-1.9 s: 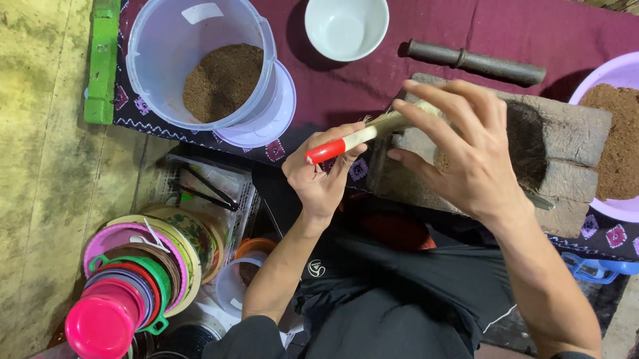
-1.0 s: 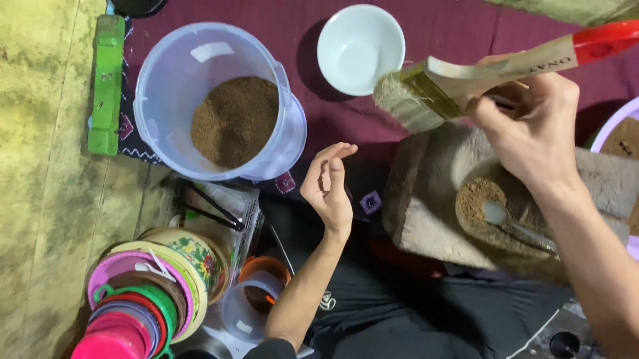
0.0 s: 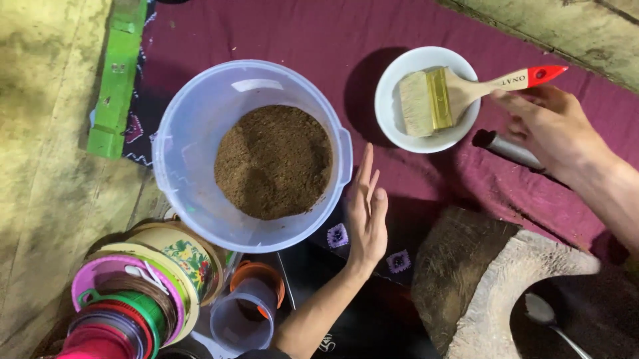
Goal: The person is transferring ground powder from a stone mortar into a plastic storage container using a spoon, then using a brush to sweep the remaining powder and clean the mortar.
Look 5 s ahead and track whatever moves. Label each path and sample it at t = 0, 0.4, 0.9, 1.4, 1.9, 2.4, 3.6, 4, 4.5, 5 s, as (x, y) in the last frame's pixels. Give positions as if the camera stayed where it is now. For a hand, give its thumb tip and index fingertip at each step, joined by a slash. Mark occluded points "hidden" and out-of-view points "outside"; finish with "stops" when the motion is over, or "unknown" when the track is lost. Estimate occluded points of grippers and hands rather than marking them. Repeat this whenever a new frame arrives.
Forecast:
translucent plastic storage container: (254, 156) (254, 156) (286, 164) (349, 218) (377, 248) (369, 246) (367, 265) (369, 249) (380, 267) (379, 256)
left hand: (379, 191)/(369, 152) (299, 298)/(303, 282) (234, 221)/(209, 181) (313, 299)/(248, 242) (336, 293)/(300, 244) (322, 292)/(291, 256) (293, 328)/(270, 276) (303, 310)/(284, 268) (303, 330)/(273, 287) (308, 323)/(279, 283)
right hand: (504, 99)/(502, 100) (556, 231)/(564, 189) (360, 216)/(380, 174) (391, 304)/(417, 249) (409, 319)/(431, 282) (407, 314)/(432, 276) (409, 331)/(444, 289) (399, 310)/(434, 271) (430, 342)/(459, 296) (435, 335)/(452, 288)

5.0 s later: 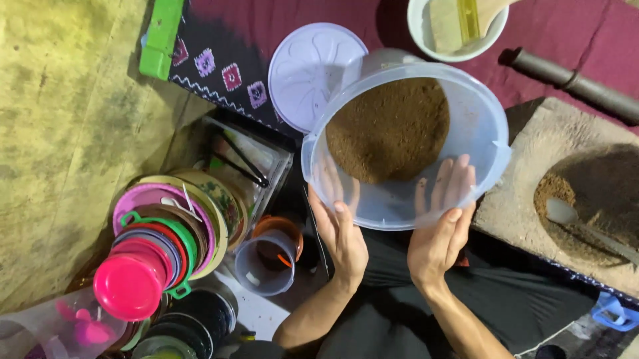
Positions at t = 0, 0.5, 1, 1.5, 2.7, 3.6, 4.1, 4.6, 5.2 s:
translucent plastic storage container: (404, 143) (406, 149) (404, 150) (398, 151) (400, 144) (559, 156) (535, 143) (524, 146) (519, 143)
metal spoon: (594, 233) (594, 233) (594, 233) (594, 233) (594, 233) (614, 247) (619, 236) (600, 235) (586, 224)
left hand: (336, 203)/(309, 175) (338, 205)/(311, 174) (340, 200)/(311, 171) (339, 199)/(312, 172) (376, 219)/(331, 172) (486, 260)/(432, 184) (482, 255)/(426, 186) (481, 261)/(423, 191) (479, 260)/(421, 197)
right hand: (454, 211)/(471, 173) (456, 214)/(471, 176) (454, 216)/(470, 179) (448, 212)/(461, 177) outside (630, 263)/(638, 252) (633, 251)/(635, 236) (614, 259)/(614, 239) (610, 244)/(616, 230)

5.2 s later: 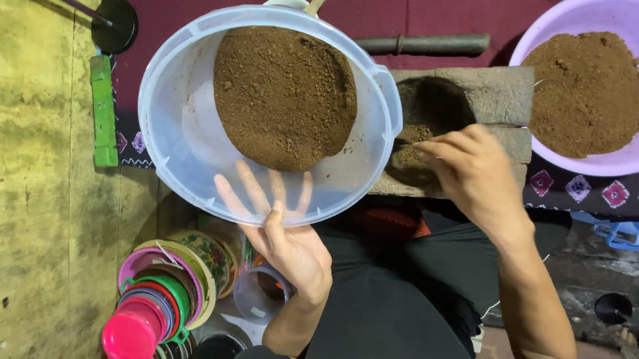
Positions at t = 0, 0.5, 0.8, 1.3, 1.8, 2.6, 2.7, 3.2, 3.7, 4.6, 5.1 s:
translucent plastic storage container: (269, 116) (273, 114) (270, 117) (282, 118) (315, 113) (314, 133) (319, 125) (318, 123) (311, 120) (298, 111) (292, 119)
metal spoon: (419, 147) (461, 146) (434, 147) (424, 152) (507, 174) (390, 155) (377, 153) (355, 157) (377, 140) (392, 138) (534, 152)
left hand: (281, 212)/(218, 183) (286, 213)/(220, 185) (287, 216)/(222, 189) (293, 215)/(226, 186) (295, 210)/(237, 185) (306, 220)/(245, 199) (311, 216)/(251, 191) (306, 213)/(244, 183) (304, 210)/(245, 182) (295, 207)/(233, 178) (293, 208)/(228, 183)
right hand: (433, 156)/(429, 142) (470, 158)/(467, 143) (441, 160)/(435, 145) (438, 164)/(431, 148) (554, 199)/(546, 183) (397, 165)/(394, 151) (381, 165)/(379, 150) (362, 169)/(358, 153) (395, 150)/(399, 133) (428, 145)/(434, 125) (592, 174)/(601, 159)

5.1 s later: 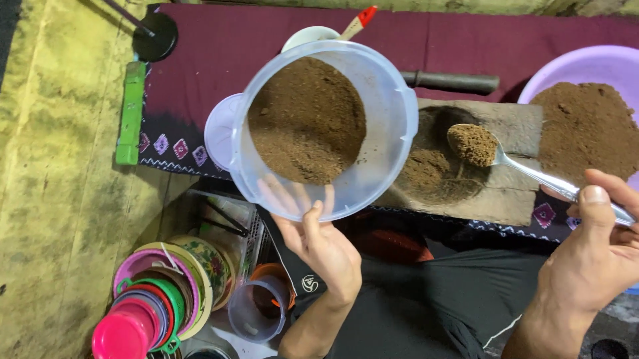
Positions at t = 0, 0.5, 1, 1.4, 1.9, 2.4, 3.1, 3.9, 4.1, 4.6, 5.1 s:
translucent plastic storage container: (323, 131) (323, 135) (332, 132) (337, 132) (334, 132) (335, 133) (320, 133) (269, 154) (283, 155) (290, 142) (298, 139)
metal spoon: (534, 175) (480, 168) (399, 171) (360, 176) (376, 167) (392, 168) (509, 174) (452, 161) (437, 158) (434, 149) (339, 139)
left hand: (318, 210)/(260, 184) (320, 215)/(261, 191) (322, 213)/(268, 189) (325, 213)/(275, 188) (324, 211)/(271, 191) (324, 213)/(272, 190) (316, 211)/(265, 188) (268, 215)/(234, 196) (273, 211)/(248, 192) (282, 196)/(260, 179) (198, 221)/(221, 160)
right hand: (587, 193)/(594, 179) (498, 190)/(502, 178) (435, 191)/(429, 181) (379, 182)/(378, 174) (404, 169)/(405, 154) (425, 168)/(426, 155) (546, 198)/(544, 185) (482, 180)/(483, 171) (470, 178)/(471, 169) (477, 174)/(475, 160) (356, 133)/(352, 123)

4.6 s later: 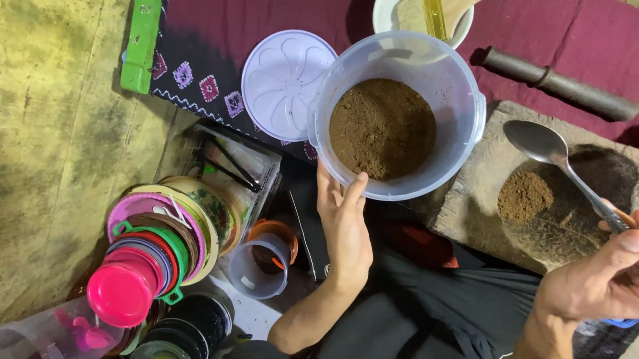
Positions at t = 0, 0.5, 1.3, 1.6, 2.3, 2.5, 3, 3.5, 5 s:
metal spoon: (576, 179) (461, 131) (420, 123) (420, 125) (432, 125) (441, 128) (501, 129) outside (393, 77)
left hand: (363, 182)/(330, 147) (261, 195)/(307, 119) (281, 158)/(306, 117) (237, 194)/(298, 203) (225, 227)/(273, 130) (231, 225)/(268, 124) (288, 189)/(334, 115) (449, 150)/(556, 106) (236, 166)/(303, 128)
right hand: (637, 237)/(635, 214) (492, 132)/(492, 116) (429, 115)/(432, 109) (431, 116)/(436, 112) (463, 104)/(461, 107) (480, 100)/(478, 105) (566, 98)/(555, 103) outside (405, 85)/(403, 78)

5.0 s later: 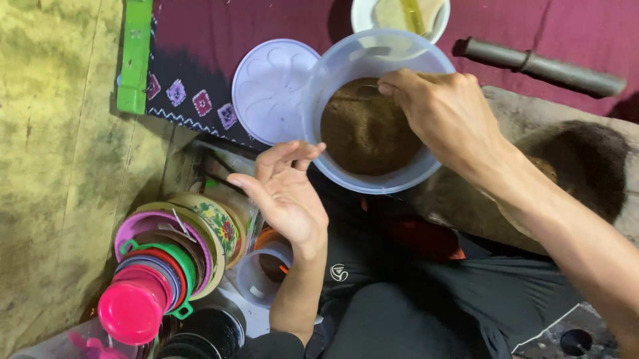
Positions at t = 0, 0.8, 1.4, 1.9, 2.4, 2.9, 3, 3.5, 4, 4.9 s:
metal spoon: (379, 89) (415, 126) (395, 112) (418, 115) (496, 126) (632, 182) outside (598, 186) (420, 138) (365, 112)
left hand: (232, 186)/(293, 145) (238, 179)/(295, 136) (234, 179)/(291, 138) (247, 181)/(298, 141) (294, 170)/(324, 118) (414, 145)/(477, 105) (416, 148)/(465, 105) (399, 156)/(434, 134) (243, 192)/(290, 158) (222, 186)/(263, 152)
right hand: (391, 95)/(389, 89) (427, 115)/(424, 111) (410, 91)/(411, 89) (446, 89)/(443, 93) (560, 93)/(545, 98) outside outside (631, 216)/(636, 203) (444, 148)/(438, 134) (388, 119)/(377, 105)

